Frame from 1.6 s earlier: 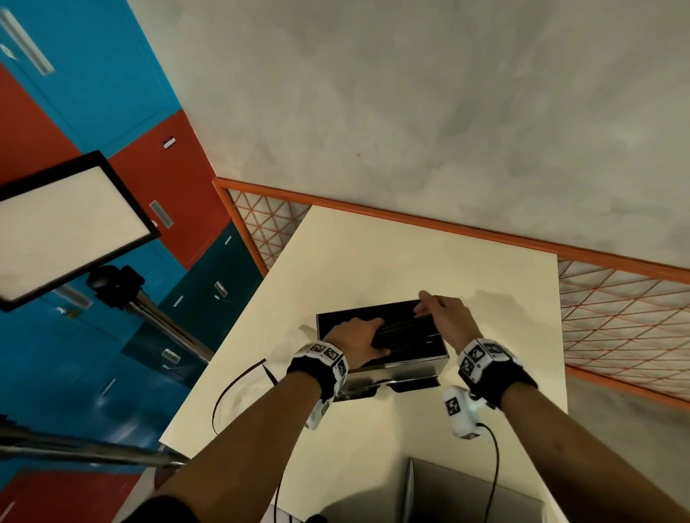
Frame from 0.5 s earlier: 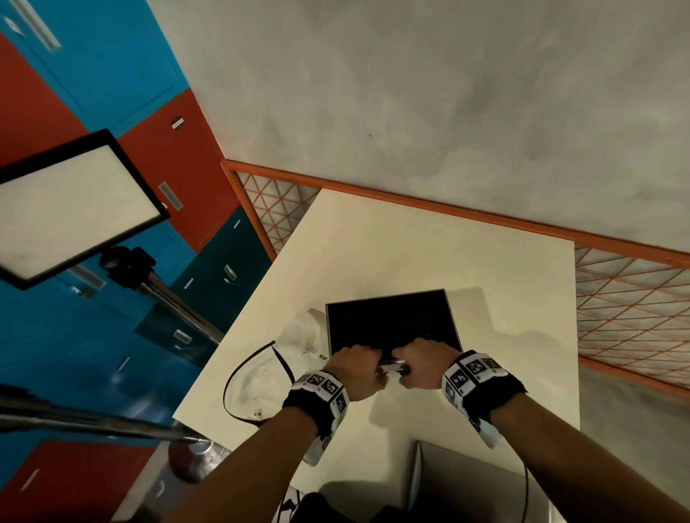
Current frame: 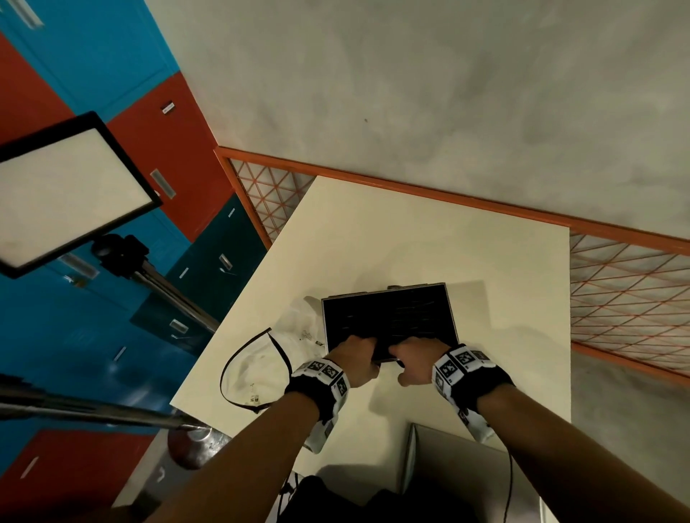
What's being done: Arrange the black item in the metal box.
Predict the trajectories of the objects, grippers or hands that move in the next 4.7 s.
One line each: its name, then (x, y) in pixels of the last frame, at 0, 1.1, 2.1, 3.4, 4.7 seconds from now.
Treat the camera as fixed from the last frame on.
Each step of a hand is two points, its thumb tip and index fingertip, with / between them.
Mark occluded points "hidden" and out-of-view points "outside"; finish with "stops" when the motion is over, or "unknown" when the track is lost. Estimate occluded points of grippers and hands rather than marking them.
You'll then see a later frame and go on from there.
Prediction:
left hand: (376, 365)/(374, 351) (377, 364)/(369, 354) (377, 357)/(371, 347) (379, 350)/(371, 339) (377, 356)/(376, 330)
right hand: (401, 378)/(396, 359) (396, 372)/(401, 365) (407, 355)/(399, 351) (406, 350)/(397, 340) (408, 352)/(400, 324)

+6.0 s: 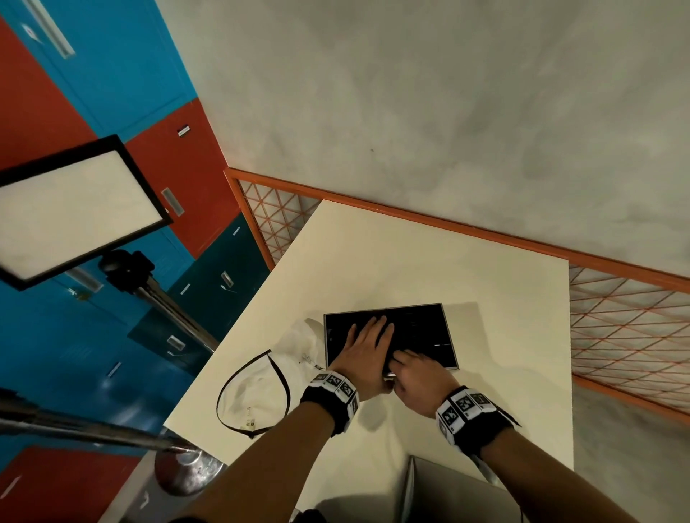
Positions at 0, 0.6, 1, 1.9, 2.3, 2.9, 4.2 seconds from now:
bunch of black straws: (397, 338) (390, 338) (393, 343) (391, 350) (389, 348) (389, 354) (386, 358)
left hand: (393, 384)/(389, 323) (394, 381)/(388, 353) (399, 385)/(386, 329) (402, 392)/(388, 338) (401, 388)/(385, 355) (404, 387)/(386, 341) (404, 388)/(379, 358)
right hand: (394, 382)/(392, 374) (398, 359)/(394, 352) (395, 360)/(402, 366) (396, 359)/(399, 354) (395, 349)/(388, 327) (391, 347)/(386, 337) (389, 340)/(377, 326)

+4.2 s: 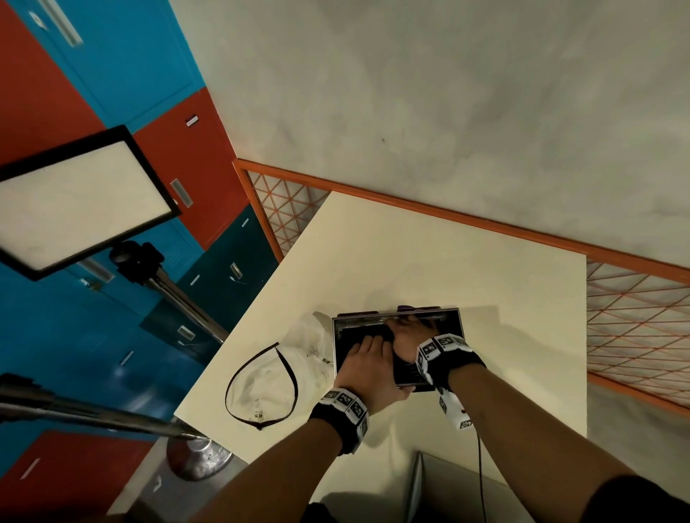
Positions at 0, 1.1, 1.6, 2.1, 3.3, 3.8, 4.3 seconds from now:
bunch of black straws: (395, 354) (399, 358) (398, 362) (399, 360) (399, 342) (398, 332) (400, 338)
left hand: (413, 384)/(387, 354) (412, 394)/(390, 334) (411, 391)/(389, 359) (409, 393)/(387, 355) (412, 387)/(393, 338) (406, 376)/(393, 346) (405, 383)/(394, 365)
right hand: (398, 335)/(386, 320) (390, 368)/(391, 336) (417, 388)/(404, 355) (417, 400)/(407, 358) (414, 390)/(405, 341) (405, 382)/(402, 343) (415, 385)/(407, 351)

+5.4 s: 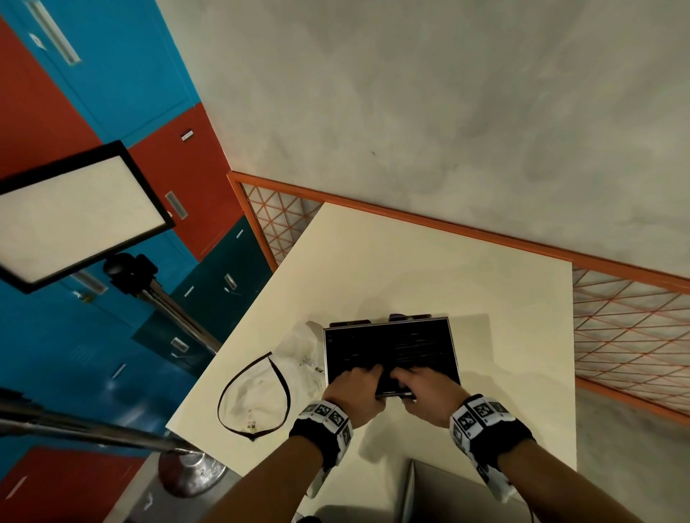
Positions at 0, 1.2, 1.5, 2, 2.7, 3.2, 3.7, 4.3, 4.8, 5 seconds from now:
rectangular metal box: (391, 357) (392, 355) (390, 355) (387, 345) (388, 352) (386, 339) (381, 338) (401, 349) stops
bunch of black straws: (391, 354) (392, 352) (390, 350) (388, 334) (389, 336) (386, 333) (380, 332) (400, 347) (398, 342) (398, 341)
left hand: (381, 397)/(379, 376) (380, 399)/(374, 384) (381, 396)/(374, 379) (387, 372)/(380, 359) (345, 331)/(342, 321) (326, 339)/(317, 331) (321, 349)/(321, 346) (337, 358)/(335, 342) stops
right hand: (406, 397)/(392, 379) (398, 399)/(396, 387) (399, 401)/(405, 399) (390, 372)/(401, 377) (433, 323)/(437, 317) (452, 336)/(454, 330) (444, 323)/(446, 319) (421, 336)/(444, 325) (422, 323)/(440, 321) (417, 323)/(433, 322)

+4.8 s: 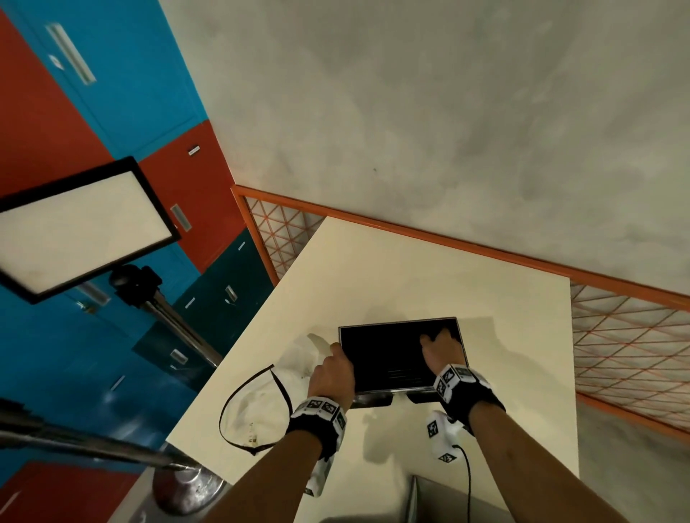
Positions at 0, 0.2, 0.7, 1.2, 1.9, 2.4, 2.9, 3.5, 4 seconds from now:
bunch of black straws: (400, 356) (400, 355) (399, 353) (392, 342) (395, 342) (390, 342) (391, 341) (390, 342) (391, 352)
left hand: (341, 365)/(339, 353) (341, 366)/(338, 353) (340, 362)/(336, 349) (337, 345)/(332, 343) (343, 339)/(332, 345) (340, 338)/(332, 343) (335, 346)/(329, 344) (333, 346)/(329, 344) (332, 355)/(325, 345)
right hand: (423, 336)/(441, 335) (419, 337)/(434, 336) (423, 349)/(436, 347) (413, 342)/(423, 335) (365, 347)/(360, 331) (397, 332)/(397, 320) (449, 339)/(451, 331) (446, 340)/(450, 329) (451, 356)/(453, 341)

